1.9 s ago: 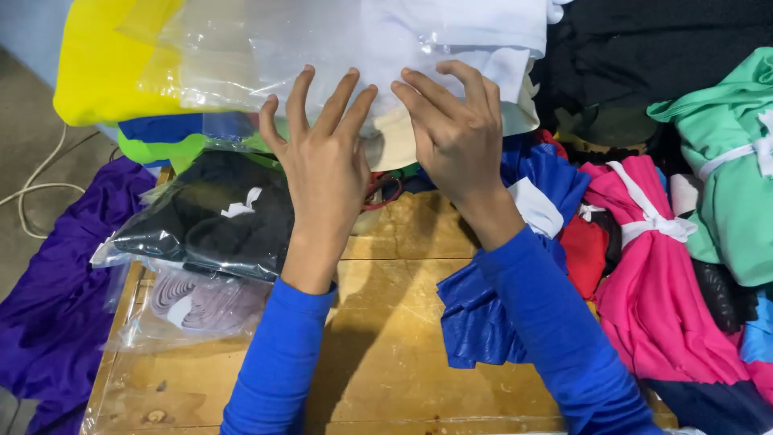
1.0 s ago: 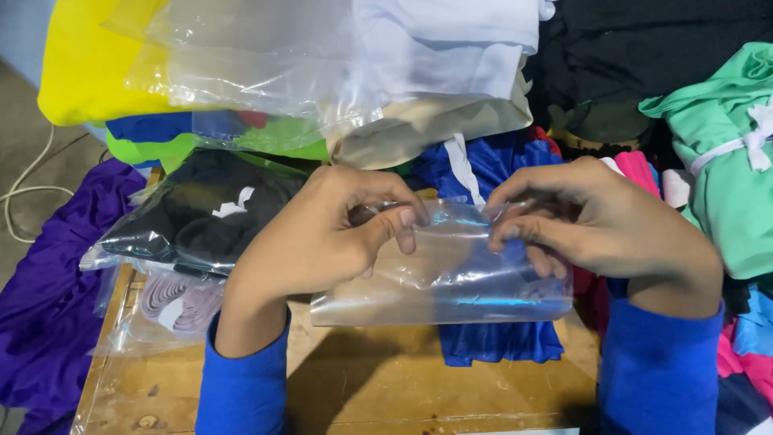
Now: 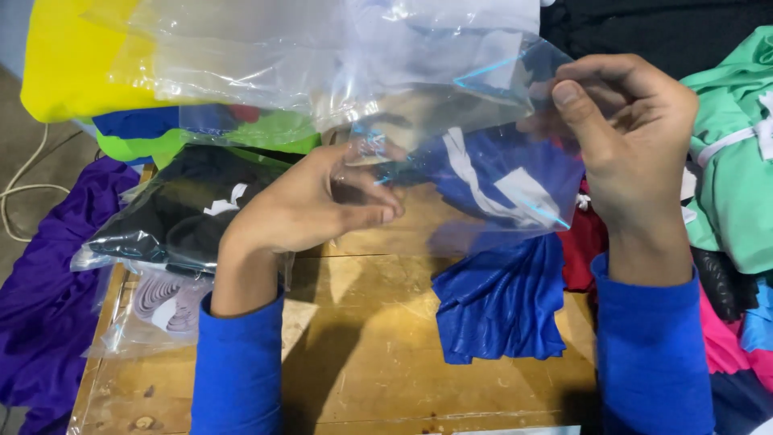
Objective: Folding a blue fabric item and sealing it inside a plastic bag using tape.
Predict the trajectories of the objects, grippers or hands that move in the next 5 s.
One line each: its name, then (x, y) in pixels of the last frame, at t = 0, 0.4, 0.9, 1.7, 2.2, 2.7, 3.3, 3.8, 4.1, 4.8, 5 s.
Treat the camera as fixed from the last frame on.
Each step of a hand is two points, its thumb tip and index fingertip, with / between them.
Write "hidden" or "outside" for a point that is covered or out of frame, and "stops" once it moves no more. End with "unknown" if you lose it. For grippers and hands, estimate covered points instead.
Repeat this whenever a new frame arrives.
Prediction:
clear plastic bag: (465, 151) (442, 163) (448, 212) (416, 282) (432, 241) (453, 215) (470, 233) (457, 251) (451, 244) (445, 251) (446, 256)
left hand: (392, 221)/(407, 160) (391, 209)/(405, 158) (393, 202)/(397, 194) (371, 231)/(349, 214) (378, 207)/(359, 163) (396, 229)/(371, 204) (375, 178)/(379, 170) (375, 177)/(341, 213) (366, 221)/(363, 201) (375, 220)/(366, 178) (370, 236)/(374, 190)
right hand: (556, 83)/(559, 79) (519, 153)/(573, 29) (505, 167)/(485, 159) (476, 241)/(471, 207) (493, 198)/(483, 133) (498, 181)/(474, 176) (570, 202)/(521, 192) (542, 221)/(508, 233) (502, 172)/(519, 182) (495, 219)/(468, 183) (506, 220)/(486, 202)

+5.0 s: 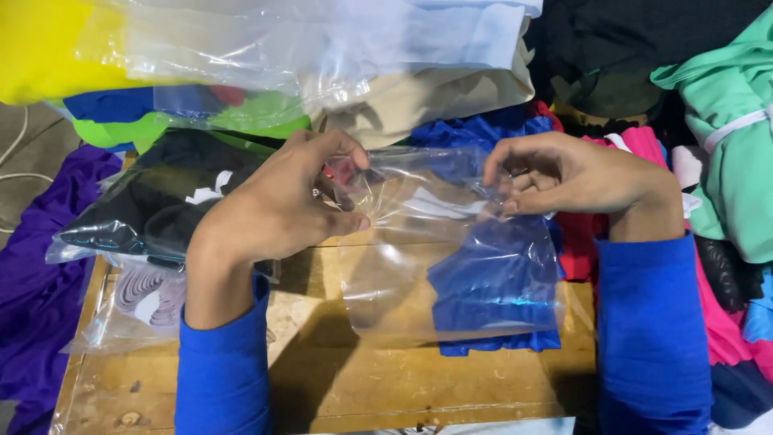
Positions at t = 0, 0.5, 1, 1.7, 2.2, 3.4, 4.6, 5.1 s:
clear plastic bag: (444, 248) (442, 242) (434, 238) (398, 250) (397, 245) (399, 273) (376, 328) (376, 328)
blue fabric bundle with white tie: (498, 236) (498, 236) (498, 236) (498, 236) (498, 236) (508, 227) (535, 153) (469, 186)
left hand: (364, 227)/(368, 178) (363, 242)/(371, 129) (375, 193)/(381, 138) (322, 155)/(341, 150) (324, 147)/(337, 133) (421, 236)/(433, 198) (437, 210)/(455, 199) (502, 221)/(490, 185)
right hand: (507, 209)/(486, 190) (514, 216)/(494, 197) (481, 177)/(468, 155) (444, 176)/(430, 165) (452, 172)/(435, 161) (492, 194)/(503, 150) (590, 93)/(597, 102) (495, 145)/(487, 122)

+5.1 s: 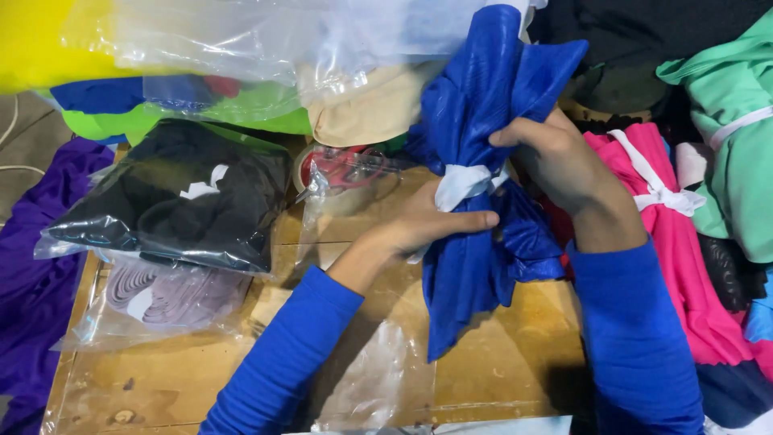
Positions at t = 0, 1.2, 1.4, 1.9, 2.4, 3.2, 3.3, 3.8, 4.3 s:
blue fabric bundle with white tie: (471, 181) (421, 209) (414, 209) (420, 238) (435, 216) (430, 231) (432, 231) (437, 244) (454, 234)
left hand: (503, 217)/(491, 180) (420, 222)/(418, 214) (426, 220)/(425, 207) (431, 250)/(423, 233) (424, 242)/(438, 170) (432, 206)/(426, 178) (439, 217)/(436, 194) (467, 248)/(458, 212) (456, 256)/(463, 172)
right hand: (497, 139)/(489, 115) (499, 181)/(489, 199) (512, 176)/(494, 174) (455, 243)/(423, 197) (480, 208)/(472, 157) (453, 204)/(441, 159) (460, 202)/(442, 158) (475, 189)/(444, 160) (490, 191)/(449, 169)

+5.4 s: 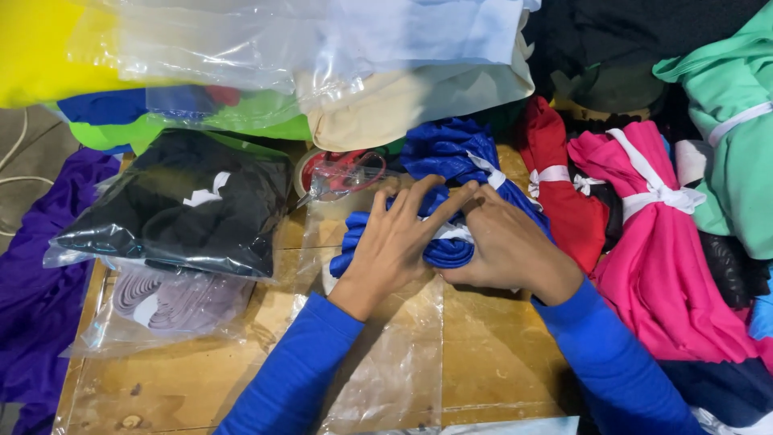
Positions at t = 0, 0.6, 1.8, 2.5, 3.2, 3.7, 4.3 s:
blue fabric bundle with white tie: (423, 236) (439, 178) (397, 206) (444, 250) (459, 247) (478, 227) (485, 266)
left hand: (428, 267)/(467, 184) (426, 191)/(387, 138) (429, 219)/(433, 196) (441, 219)/(456, 193) (463, 294)/(467, 191) (385, 237)/(419, 203) (428, 240)/(448, 210)
right hand: (434, 278)/(455, 217) (467, 215)/(468, 173) (451, 256)/(433, 175) (444, 240)/(451, 162) (485, 161)/(431, 187) (470, 210)/(465, 186) (491, 287)/(452, 216)

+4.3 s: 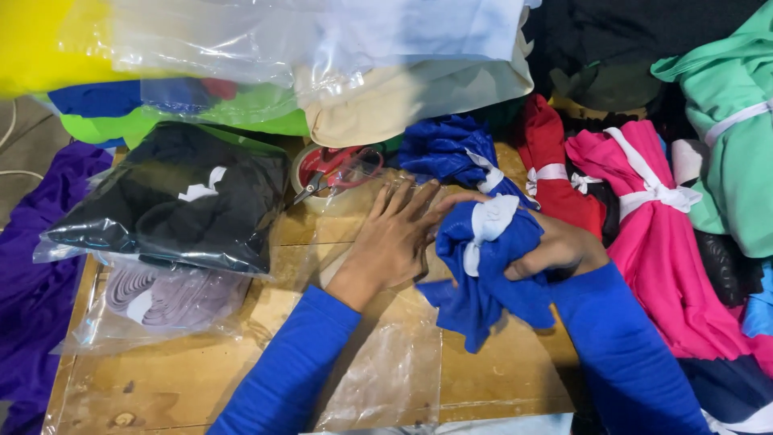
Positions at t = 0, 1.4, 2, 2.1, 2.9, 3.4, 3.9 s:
clear plastic bag: (377, 312) (372, 223) (389, 231) (388, 224) (400, 224) (395, 217) (394, 219)
blue fabric bundle with white tie: (486, 263) (497, 268) (511, 227) (511, 229) (509, 215) (528, 216) (539, 252)
left hand: (428, 237)/(448, 207) (367, 128)/(356, 94) (456, 228)/(450, 178) (444, 221)/(430, 171) (499, 242)/(459, 176) (450, 214)/(455, 168) (451, 231)/(451, 180)
right hand: (491, 284)/(452, 213) (487, 279)/(469, 223) (502, 225)/(500, 199) (504, 229)/(501, 199) (487, 211)/(494, 175) (528, 221)/(526, 173) (550, 276)/(509, 212)

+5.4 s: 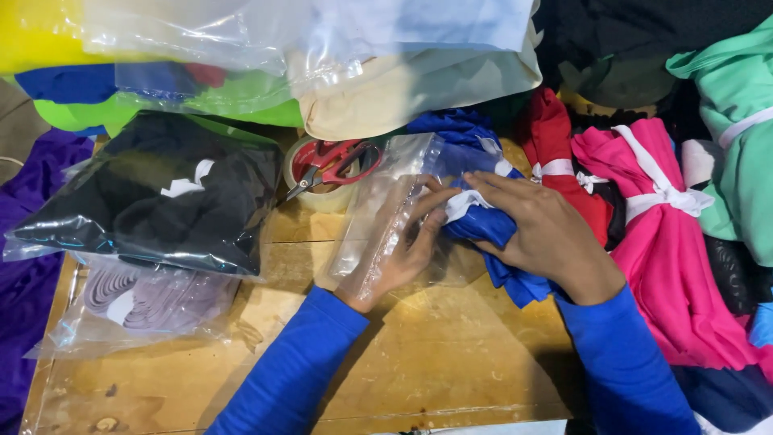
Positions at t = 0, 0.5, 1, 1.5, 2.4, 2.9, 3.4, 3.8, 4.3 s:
clear plastic bag: (389, 217) (387, 206) (387, 204) (387, 204) (397, 204) (403, 218) (409, 225) (395, 182) (408, 170)
blue fabric bundle with white tie: (495, 232) (490, 228) (485, 227) (484, 235) (468, 247) (418, 229) (422, 237) (447, 224) (460, 200)
left hand: (430, 199)/(456, 172) (443, 210)/(454, 184) (450, 220)/(454, 181) (432, 204)/(453, 176) (474, 258)/(496, 206) (480, 292)/(531, 252) (481, 308)/(519, 291) (457, 296)/(443, 301) (466, 260)/(460, 266)
right hand: (475, 245)/(460, 183) (498, 225)/(478, 176) (482, 239)/(480, 177) (474, 240)/(465, 198) (451, 254)/(451, 222) (435, 241)/(435, 197) (431, 240)/(433, 179) (437, 227)/(447, 161) (456, 204)/(466, 149)

